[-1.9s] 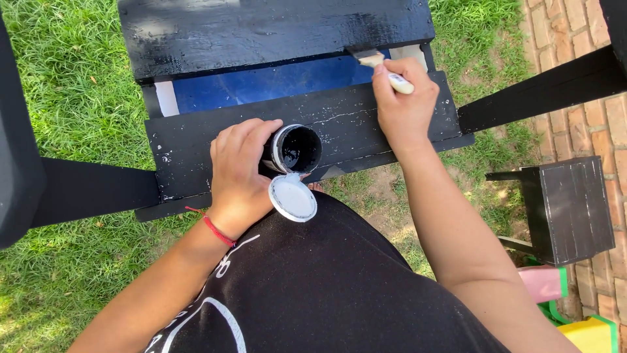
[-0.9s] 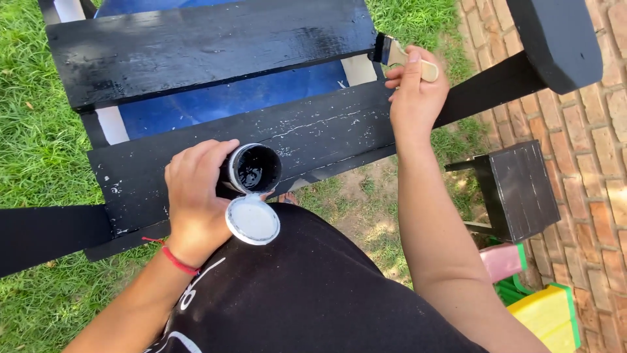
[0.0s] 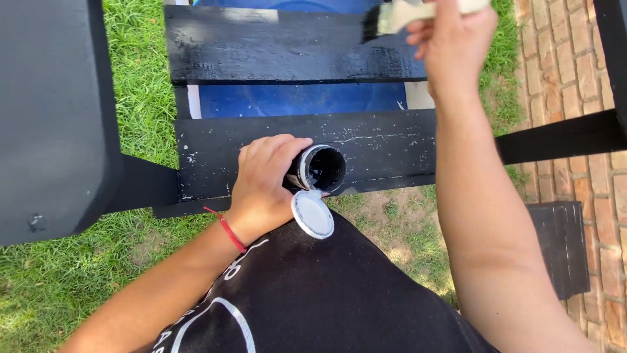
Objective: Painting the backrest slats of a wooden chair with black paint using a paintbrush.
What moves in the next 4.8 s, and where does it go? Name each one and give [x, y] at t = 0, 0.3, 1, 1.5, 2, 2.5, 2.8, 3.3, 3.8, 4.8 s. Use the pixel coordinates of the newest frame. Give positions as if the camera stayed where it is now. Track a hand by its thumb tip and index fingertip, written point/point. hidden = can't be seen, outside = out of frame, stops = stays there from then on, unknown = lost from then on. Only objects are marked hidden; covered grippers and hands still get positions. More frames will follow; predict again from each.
paintbrush with pale wooden handle: [411, 13] [335, 16] [325, 21] [313, 26] [330, 3] outside outside outside outside [438, 37]
right hand: outside/[420, 2] [337, 10]/[337, 12] [333, 6]/[332, 18] [314, 12]/[326, 20] unknown

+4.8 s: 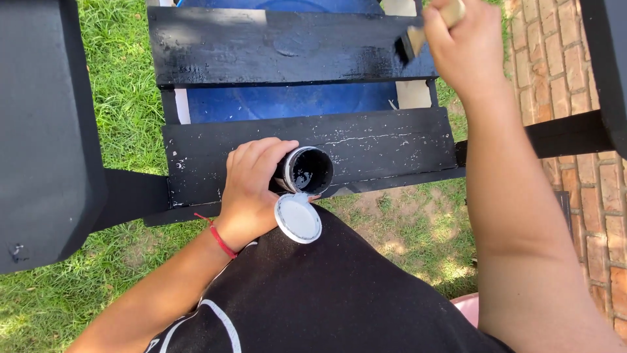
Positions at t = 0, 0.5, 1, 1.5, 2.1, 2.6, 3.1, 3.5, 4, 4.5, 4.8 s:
paintbrush with pale wooden handle: [424, 34] [390, 89] [348, 88] [410, 90] [418, 36] [375, 19] [359, 16] [347, 14] [162, 42] [160, 28] outside
black paint jar with hinged white lid: [305, 171] [306, 173] [299, 186] [304, 186] [299, 184] [297, 183] [296, 179] [302, 186] [234, 252] [174, 332] [172, 332]
left hand: [316, 199]/[296, 147] [317, 202]/[298, 147] [296, 222]/[297, 151] [317, 218]/[301, 154] [311, 211]/[291, 156] [313, 211]/[289, 154] [313, 208]/[289, 152] [315, 214]/[295, 156] [270, 277]/[216, 221] [220, 333]/[147, 311] [218, 332]/[146, 309]
right hand: [433, 10]/[439, 37] [397, 97]/[390, 93] [357, 104]/[348, 96] [417, 96]/[413, 87] [440, 26]/[428, 27] [381, 2]/[377, 9] outside/[469, 6] outside [156, 21]/[164, 30] [163, 5]/[176, 23] outside

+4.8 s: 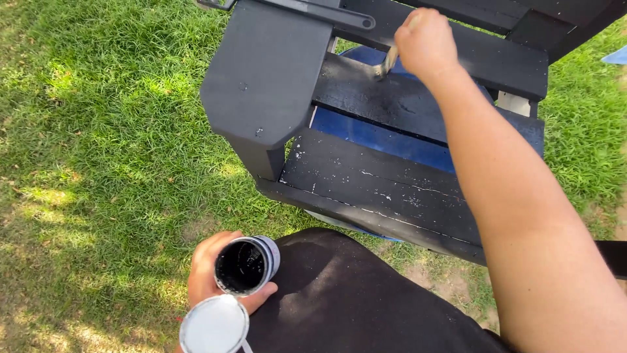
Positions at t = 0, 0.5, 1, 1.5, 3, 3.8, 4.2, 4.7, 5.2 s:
paintbrush with pale wooden handle: [392, 57] [349, 43] [349, 67] [346, 69] [364, 51] [371, 55] [375, 57] [392, 67] [408, 76]
black paint jar with hinged white lid: [246, 265] [245, 263] [247, 256] [243, 257] [241, 255] [245, 253] [236, 255] [237, 251] [250, 252]
left hand: [274, 286]/[239, 237] [273, 283]/[238, 236] [275, 276]/[238, 231] [272, 275]/[234, 232] [266, 276]/[231, 232] [271, 271]/[234, 228] [262, 270]/[225, 232] [264, 270]/[228, 232] [274, 272]/[242, 224]
right hand: [410, 38]/[409, 48] [360, 31]/[351, 41] [374, 63]/[356, 62] [363, 48]/[353, 61] [375, 50]/[371, 57] [366, 25]/[369, 36] [384, 40]/[388, 41] [358, 47]/[359, 48] [428, 62]/[414, 67]

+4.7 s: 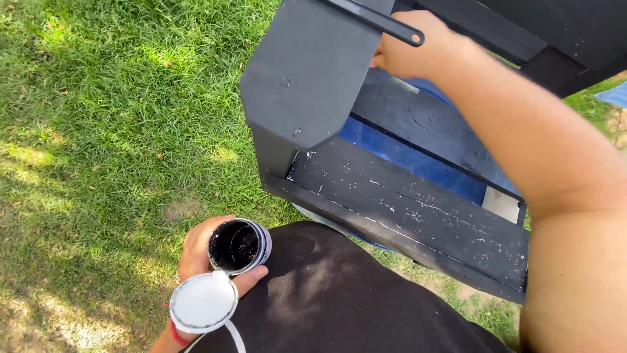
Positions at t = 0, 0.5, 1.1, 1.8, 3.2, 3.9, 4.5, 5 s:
paintbrush with pale wooden handle: [411, 78] [424, 90] [400, 69] hidden [555, 134] [512, 132] [563, 135] [534, 134]
black paint jar with hinged white lid: [239, 245] [251, 247] [270, 240] [261, 246] [270, 241] [288, 235] [285, 241] [285, 244]
left hand: [264, 267]/[232, 224] [272, 270]/[245, 217] [290, 268]/[268, 215] [283, 273]/[259, 219] [291, 268]/[271, 216] [306, 267]/[291, 212] [305, 272]/[290, 214] [304, 276]/[290, 217]
right hand: [383, 54]/[382, 55] [447, 79]/[432, 82] [427, 70]/[413, 66] [432, 61]/[431, 63] [564, 130]/[565, 106] [519, 129]/[528, 141] [578, 126]/[600, 126] [563, 117]/[562, 120]

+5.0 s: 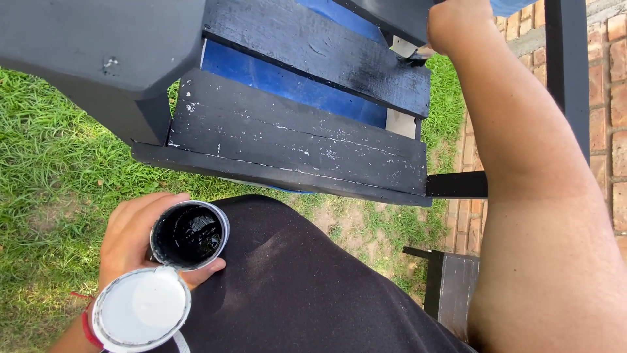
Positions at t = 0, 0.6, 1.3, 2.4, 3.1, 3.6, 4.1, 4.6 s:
paintbrush with pale wooden handle: [422, 54] [423, 49] [429, 107] [346, 90] [347, 95] [350, 105] [340, 97] [257, 57]
black paint jar with hinged white lid: [189, 235] [190, 242] [226, 240] [202, 237] [197, 244] [197, 238] [202, 232] [198, 230]
left hand: [225, 262]/[186, 201] [224, 271]/[187, 208] [249, 275]/[229, 206] [219, 281]/[201, 204] [216, 287]/[197, 208] [216, 280]/[197, 202] [221, 273]/[200, 198] [224, 264]/[201, 196]
right hand: [444, 33]/[443, 37] [442, 33]/[439, 32] [445, 98]/[449, 95] [363, 96]/[362, 107] [360, 100]/[362, 111] [358, 112]/[364, 131] [349, 102]/[353, 115] [279, 76]/[279, 81]

